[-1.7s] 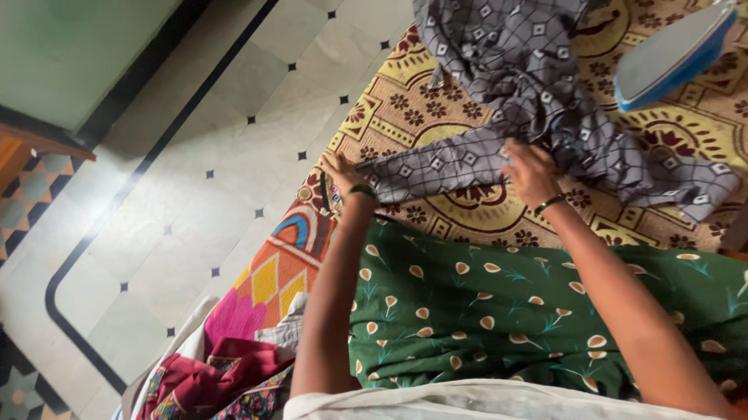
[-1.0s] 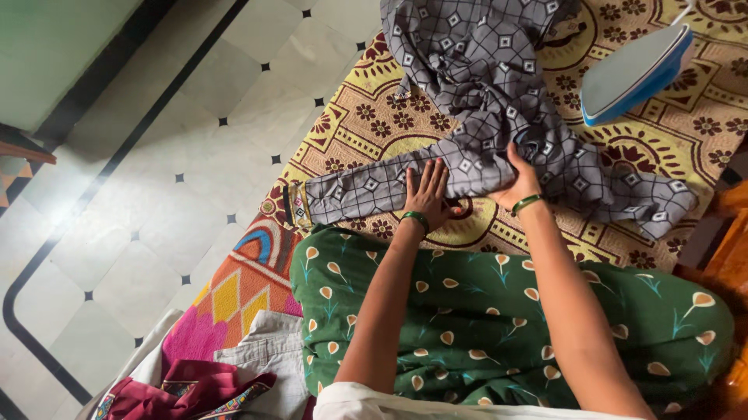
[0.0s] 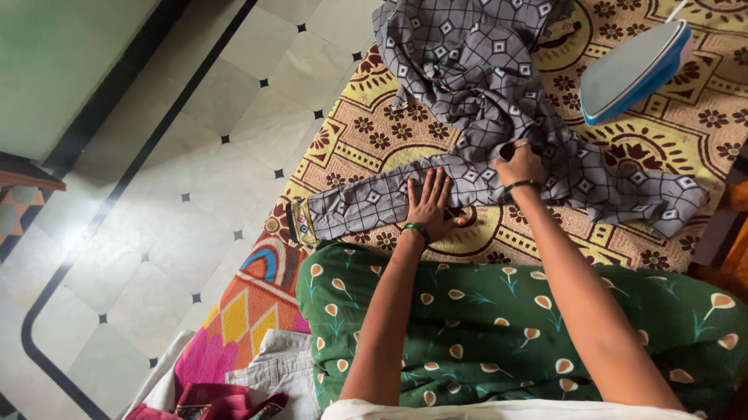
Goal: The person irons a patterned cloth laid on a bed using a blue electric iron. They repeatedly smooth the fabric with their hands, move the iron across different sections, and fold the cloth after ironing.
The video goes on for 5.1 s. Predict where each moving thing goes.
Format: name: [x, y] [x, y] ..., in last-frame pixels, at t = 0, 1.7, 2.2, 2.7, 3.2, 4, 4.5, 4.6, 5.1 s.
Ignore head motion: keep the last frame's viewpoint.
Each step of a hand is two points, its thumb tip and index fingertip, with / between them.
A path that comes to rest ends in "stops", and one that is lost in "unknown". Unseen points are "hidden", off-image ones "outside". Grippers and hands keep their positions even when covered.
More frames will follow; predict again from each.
blue and white electric iron: [636, 72] [584, 99] [419, 178] [414, 181] [388, 196] [369, 197] [340, 197] [347, 200] [343, 204]
left hand: [465, 222]/[447, 176] [369, 199]/[371, 181] [313, 220]/[292, 197] [305, 217]/[292, 196] [303, 215]/[291, 194] [291, 216]/[275, 196] [278, 221]/[261, 204] [276, 221]/[259, 204] [265, 222]/[252, 206]
right hand: [488, 163]/[513, 151] [577, 101]/[595, 67] [401, 161]/[413, 151] [401, 167]/[411, 157] [378, 196]/[374, 177] [350, 192]/[350, 173] [320, 195]/[324, 179] [327, 202]/[330, 186] [328, 220]/[320, 202]

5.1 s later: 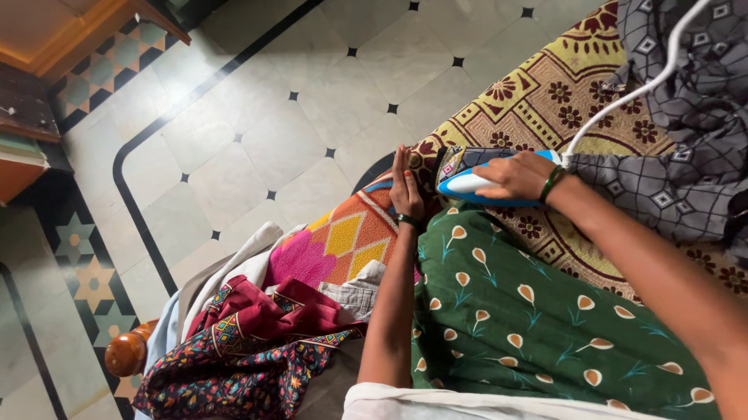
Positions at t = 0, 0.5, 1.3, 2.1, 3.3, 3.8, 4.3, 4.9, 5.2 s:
blue and white electric iron: [497, 182] [503, 184] [512, 186] [545, 181] [551, 192] [564, 195] [511, 186] [508, 180] [510, 193]
left hand: [407, 171]/[397, 149] [432, 178]/[434, 157] [440, 179]/[445, 151] [457, 186]/[459, 152] [459, 180]/[464, 150] [479, 183]/[479, 146] [478, 200]/[467, 146] [461, 183]/[467, 148] [457, 182]/[464, 147]
right hand: [479, 194]/[474, 171] [489, 179]/[496, 161] [502, 169]/[516, 159] [542, 157]/[559, 153] [549, 172]/[567, 172] [562, 173]/[581, 172] [507, 163]/[521, 159] [501, 162]/[516, 154] [500, 174]/[515, 164]

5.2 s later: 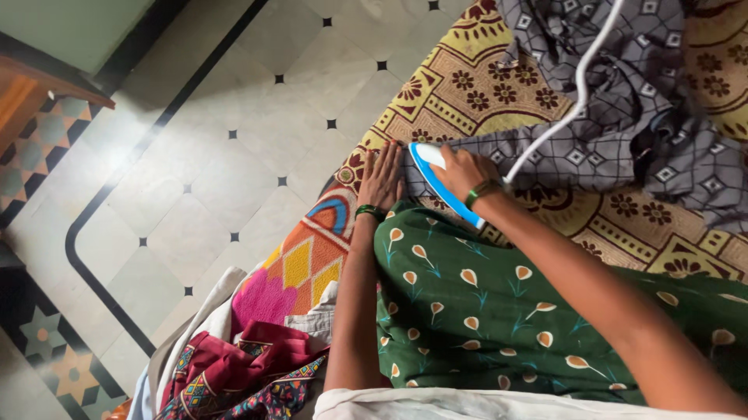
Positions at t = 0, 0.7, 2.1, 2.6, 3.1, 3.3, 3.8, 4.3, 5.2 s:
blue and white electric iron: [449, 181] [483, 162] [539, 169] [543, 175] [546, 167] [545, 158] [540, 172] [530, 181] [512, 166]
right hand: [434, 165]/[447, 153] [480, 142]/[491, 130] [535, 146]/[555, 144] [537, 149]/[556, 151] [544, 140]/[562, 142] [544, 134]/[561, 136] [537, 148]/[556, 144] [528, 159]/[544, 156] [507, 143]/[520, 141]

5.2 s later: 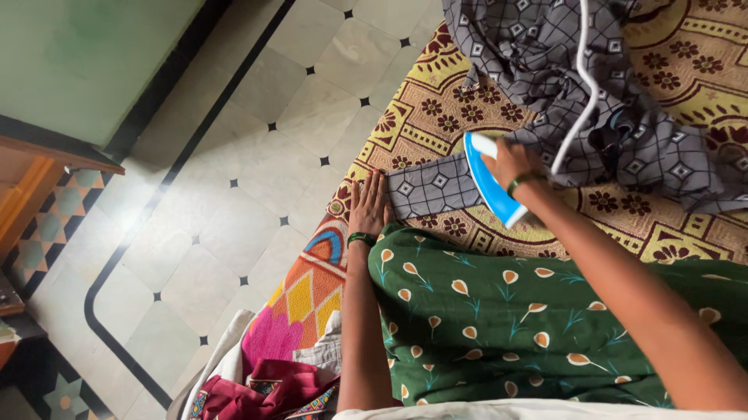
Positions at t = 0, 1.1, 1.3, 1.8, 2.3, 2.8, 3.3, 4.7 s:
blue and white electric iron: [496, 177] [457, 178] [464, 200] [434, 192] [420, 190] [402, 192] [399, 197] [394, 198]
left hand: [387, 204]/[380, 174] [388, 204]/[379, 174] [388, 205]/[379, 175] [371, 206]/[352, 184] [366, 207]/[345, 188] [344, 219]/[326, 203] [330, 226]/[313, 218] [341, 226]/[339, 222]
right hand: [486, 157]/[500, 153] [441, 165]/[449, 152] [448, 197]/[450, 180] [418, 191]/[424, 176] [405, 195]/[407, 177] [386, 197]/[389, 179] [386, 208]/[381, 190] [383, 210]/[374, 190]

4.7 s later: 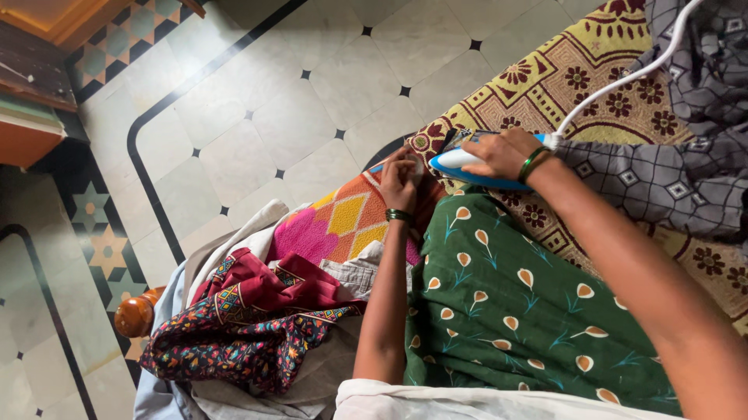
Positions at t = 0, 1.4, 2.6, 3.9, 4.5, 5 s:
blue and white electric iron: [483, 165] [478, 170] [495, 167] [560, 174] [608, 178] [616, 178]
left hand: [411, 170]/[412, 165] [427, 182]/[412, 174] [451, 189]/[451, 177] [483, 163]/[480, 130] [480, 160]/[476, 128] [545, 160]/[546, 121]
right hand: [467, 171]/[465, 148] [460, 172]/[465, 152] [481, 160]/[491, 139] [555, 152]/[576, 144] [611, 149]/[636, 147] [620, 151]/[646, 157]

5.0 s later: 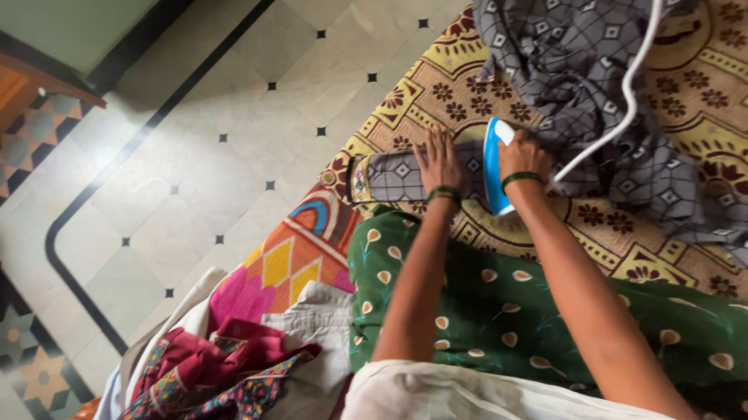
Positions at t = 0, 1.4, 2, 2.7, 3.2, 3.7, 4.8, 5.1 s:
blue and white electric iron: [505, 166] [676, 144] outside outside outside outside outside outside
left hand: [447, 163]/[437, 130] [507, 174]/[500, 141] [527, 176]/[506, 142] [523, 175]/[506, 141] [523, 174]/[506, 141] [528, 178]/[505, 142] [450, 162]/[450, 149] [443, 160]/[433, 143]
right hand: [500, 142]/[522, 142] [674, 137]/[714, 121] outside outside outside outside [649, 203]/[649, 171] [650, 216]/[653, 171]

